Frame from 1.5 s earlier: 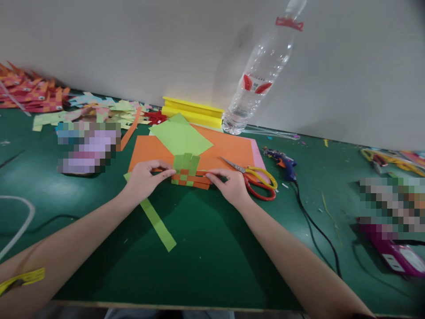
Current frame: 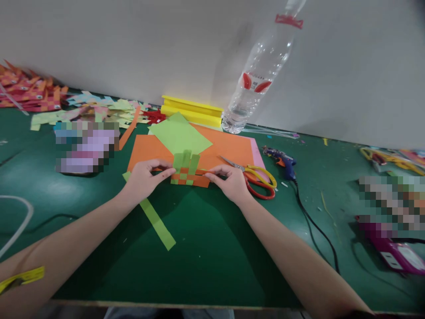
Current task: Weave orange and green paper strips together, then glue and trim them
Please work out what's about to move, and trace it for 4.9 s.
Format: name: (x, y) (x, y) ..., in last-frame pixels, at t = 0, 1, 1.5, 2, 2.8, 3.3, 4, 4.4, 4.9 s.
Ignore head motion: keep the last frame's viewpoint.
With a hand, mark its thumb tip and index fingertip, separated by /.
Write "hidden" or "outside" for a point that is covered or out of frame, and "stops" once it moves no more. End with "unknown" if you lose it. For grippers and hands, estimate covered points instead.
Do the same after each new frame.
woven orange and green paper piece: (188, 173) (189, 174) (189, 175) (184, 182) (184, 182) (184, 183) (187, 186) (187, 186) (187, 182)
left hand: (175, 170)/(172, 170) (175, 171)/(173, 171) (181, 177)/(178, 168) (186, 182)/(186, 175) (182, 179)/(182, 179) (182, 179)/(181, 178) (185, 183)/(185, 184) (184, 181)/(184, 181) (181, 175)/(180, 164)
right hand: (206, 175)/(208, 175) (207, 176)/(207, 169) (205, 179)/(203, 179) (200, 184)/(198, 185) (199, 186)/(198, 187) (199, 187)/(197, 187) (195, 189)/(193, 193) (196, 189)/(194, 192) (200, 182)/(197, 183)

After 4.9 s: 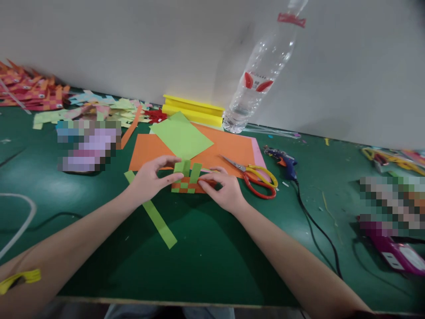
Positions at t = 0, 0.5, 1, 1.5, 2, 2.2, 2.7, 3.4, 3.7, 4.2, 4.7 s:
woven orange and green paper piece: (188, 181) (190, 180) (195, 190) (196, 198) (194, 198) (192, 199) (189, 184) (188, 180) (187, 179) (188, 174) (188, 170)
left hand: (182, 174)/(181, 163) (183, 175)/(183, 174) (186, 180)/(185, 180) (189, 184)/(189, 183) (188, 184)/(187, 185) (188, 183)/(187, 185) (186, 176)/(185, 178) (184, 172)/(182, 175) (183, 172)/(181, 174) (176, 165)/(182, 170) (191, 182)/(191, 168)
right hand: (201, 181)/(198, 183) (203, 180)/(202, 181) (205, 178)/(204, 168) (206, 177)/(204, 177) (200, 182)/(201, 182) (200, 184)/(198, 187) (193, 194)/(186, 197) (196, 192)/(189, 192) (190, 200)/(186, 191) (195, 193)/(186, 189) (198, 190)/(192, 190)

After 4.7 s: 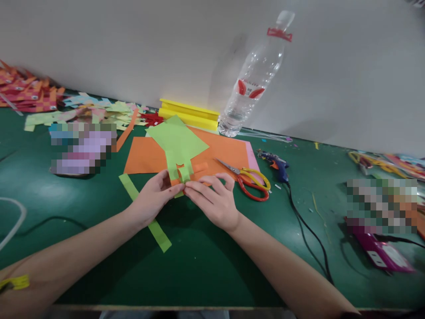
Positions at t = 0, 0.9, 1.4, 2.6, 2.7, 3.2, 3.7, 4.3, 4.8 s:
woven orange and green paper piece: (183, 173) (186, 191) (198, 195) (199, 194) (199, 195) (193, 203) stops
red and yellow handled scissors: (246, 179) (246, 179) (246, 179) (246, 179) (246, 179) (246, 179) (247, 180) (219, 146) (256, 138)
green paper sheet: (177, 139) (177, 139) (177, 139) (177, 139) (177, 139) (177, 139) (177, 139) (175, 133) (171, 145)
large orange paper sheet: (203, 156) (203, 156) (203, 156) (203, 156) (203, 156) (203, 156) (203, 156) (191, 152) (200, 161)
left hand: (186, 184)/(186, 171) (173, 184)/(180, 186) (183, 209)/(192, 199) (184, 210)/(194, 204) (184, 211)/(193, 207) (183, 204)/(183, 209) (179, 188)/(183, 185) (182, 190)/(185, 191) (183, 189)/(186, 190)
right hand: (193, 192)/(186, 193) (206, 173)/(198, 179) (207, 173)/(209, 170) (213, 174)/(207, 172) (218, 170)/(210, 169) (260, 160)/(251, 161) (250, 185)/(243, 172) (226, 153)/(221, 140) (251, 149)/(259, 139)

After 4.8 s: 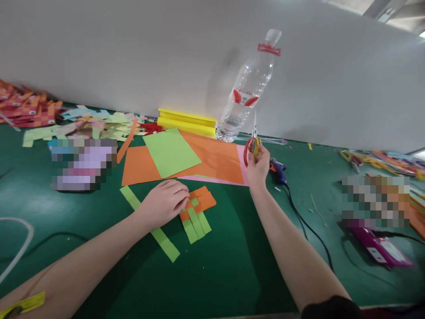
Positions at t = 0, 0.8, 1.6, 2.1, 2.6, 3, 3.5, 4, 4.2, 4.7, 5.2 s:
red and yellow handled scissors: (254, 144) (217, 161) stops
blue hot glue gun: (278, 170) (278, 170) (276, 167) (274, 160) (270, 159) (264, 157) (266, 156) (254, 164) (252, 164) (254, 163) (249, 166)
left hand: (187, 198)/(190, 199) (186, 205)/(192, 200) (189, 206)/(193, 200) (190, 207)/(194, 203) (188, 208)/(193, 203) (188, 207)/(193, 203) (187, 208)/(192, 204) (189, 206)/(193, 195) (186, 202)/(188, 190) (194, 223)/(190, 213) (201, 232)/(195, 214)
right hand: (250, 154)/(257, 145) (234, 172)/(229, 168) (284, 175)/(283, 174) (278, 171)/(279, 165) (276, 170)/(276, 163) (264, 170)/(266, 162) (269, 169)/(273, 159) (254, 175)/(257, 167) (257, 174)/(257, 168) (261, 173)/(260, 165) (256, 174)/(256, 166)

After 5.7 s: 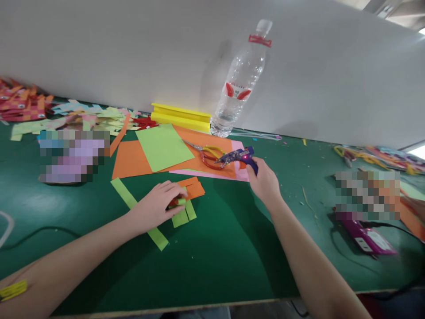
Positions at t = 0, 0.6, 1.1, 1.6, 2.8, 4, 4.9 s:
blue hot glue gun: (241, 157) (241, 160) (232, 162) (215, 174) (207, 180) stops
left hand: (183, 206)/(185, 200) (176, 201)/(187, 198) (178, 188)/(169, 198) (176, 187)/(176, 183) (174, 185)/(174, 188) stops
right hand: (249, 166)/(250, 159) (243, 168)/(249, 162) (232, 177)/(241, 161) (222, 188)/(225, 170) (218, 192)/(216, 178) (220, 192)/(217, 178) (216, 198)/(216, 178)

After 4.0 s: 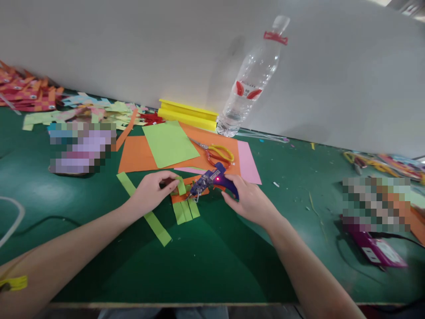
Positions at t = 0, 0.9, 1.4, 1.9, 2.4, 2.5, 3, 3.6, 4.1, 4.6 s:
blue hot glue gun: (213, 179) (213, 182) (212, 184) (220, 182) (257, 156) (255, 157) (265, 157) (275, 161) (237, 172) (281, 158)
left hand: (179, 182)/(179, 184) (180, 182)/(180, 184) (179, 182)/(179, 184) (179, 182)/(179, 184) (176, 176)/(180, 185) (178, 178)/(180, 186) (178, 181)/(180, 188) (182, 188)/(184, 195) stops
right hand: (225, 192)/(223, 178) (221, 198)/(222, 178) (221, 200)/(224, 181) (227, 198)/(230, 176) (254, 170)/(262, 159) (254, 169)/(263, 159) (260, 167)/(275, 162) (271, 166)/(284, 168) (252, 167)/(252, 175) (282, 166)/(275, 168)

